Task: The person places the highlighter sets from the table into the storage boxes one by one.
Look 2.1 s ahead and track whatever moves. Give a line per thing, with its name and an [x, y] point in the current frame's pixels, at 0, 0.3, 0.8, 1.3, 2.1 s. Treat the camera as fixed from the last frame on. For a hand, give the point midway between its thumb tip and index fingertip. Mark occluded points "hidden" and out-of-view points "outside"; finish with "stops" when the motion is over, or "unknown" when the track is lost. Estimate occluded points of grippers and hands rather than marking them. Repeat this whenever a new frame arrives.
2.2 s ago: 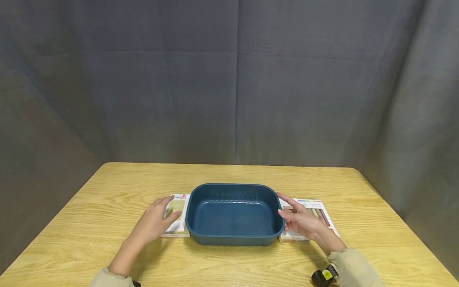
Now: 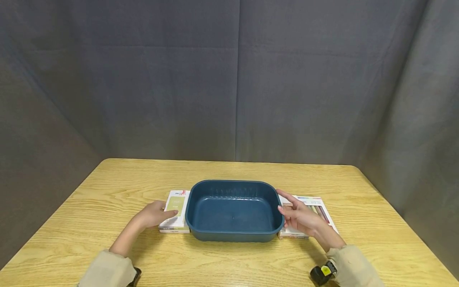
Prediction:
left hand: [182, 208] [179, 210] [175, 203] [171, 199] [174, 194]

